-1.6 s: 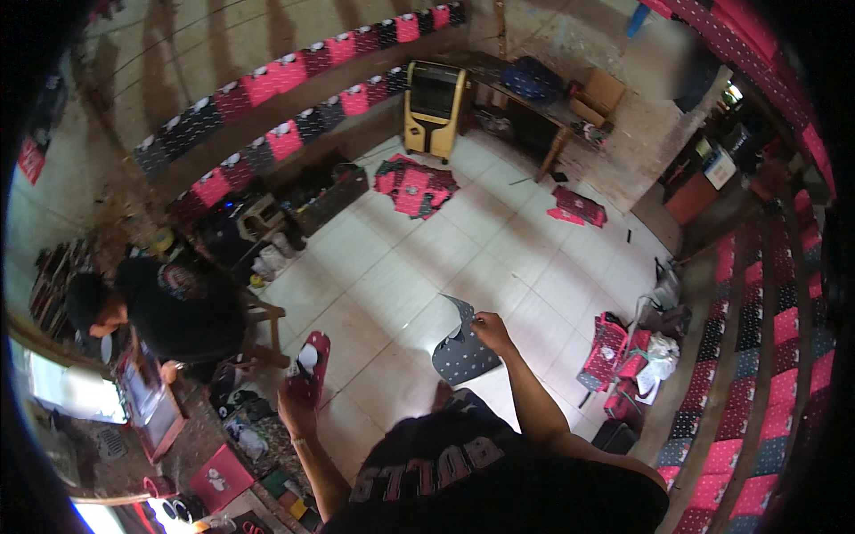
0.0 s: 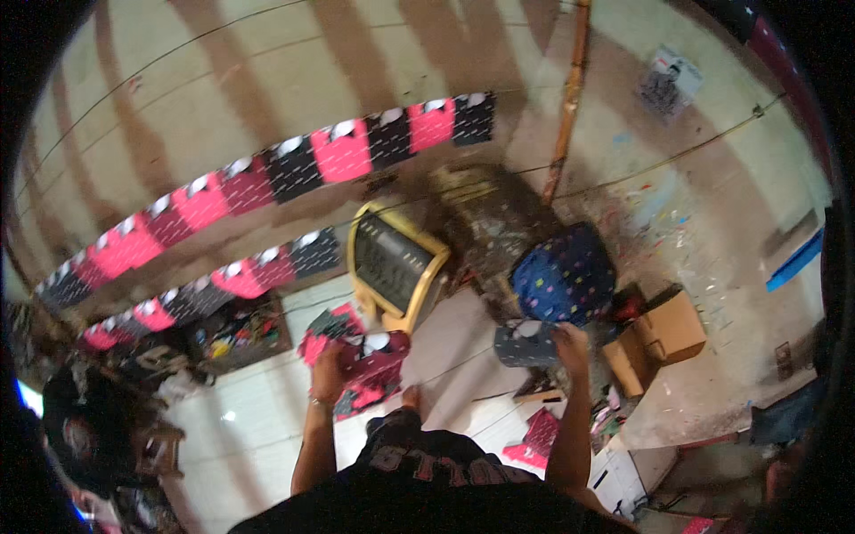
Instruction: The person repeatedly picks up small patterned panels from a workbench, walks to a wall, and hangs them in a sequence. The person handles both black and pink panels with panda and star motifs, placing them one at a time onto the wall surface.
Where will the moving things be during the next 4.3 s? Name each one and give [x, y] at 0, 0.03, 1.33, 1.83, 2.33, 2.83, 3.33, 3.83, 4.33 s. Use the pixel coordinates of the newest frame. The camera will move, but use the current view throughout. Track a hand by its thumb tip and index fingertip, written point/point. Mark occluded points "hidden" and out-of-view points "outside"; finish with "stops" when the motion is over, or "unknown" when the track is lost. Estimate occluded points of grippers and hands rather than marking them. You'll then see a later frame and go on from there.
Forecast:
gray panda and star panel: [526, 344] [529, 331] [501, 110] [501, 110] [501, 110] [501, 110] [501, 110] hidden hidden
maroon panda and star panel: [373, 354] [377, 339] [461, 177] [498, 141] [546, 71] [540, 102] [532, 96] hidden hidden
left hand: [348, 357]/[354, 360] [347, 345]/[353, 348] [426, 216]/[418, 219] [432, 191]/[434, 193] [407, 240]/[415, 242] [406, 250]/[411, 255] [386, 306]/[393, 304] [363, 475]/[381, 480] outside
right hand: [551, 329]/[556, 335] [553, 314]/[558, 321] [507, 152]/[501, 154] [496, 165]/[491, 164] [566, 69]/[562, 66] [553, 94]/[548, 94] [464, 193]/[462, 196] [374, 429]/[368, 424] outside

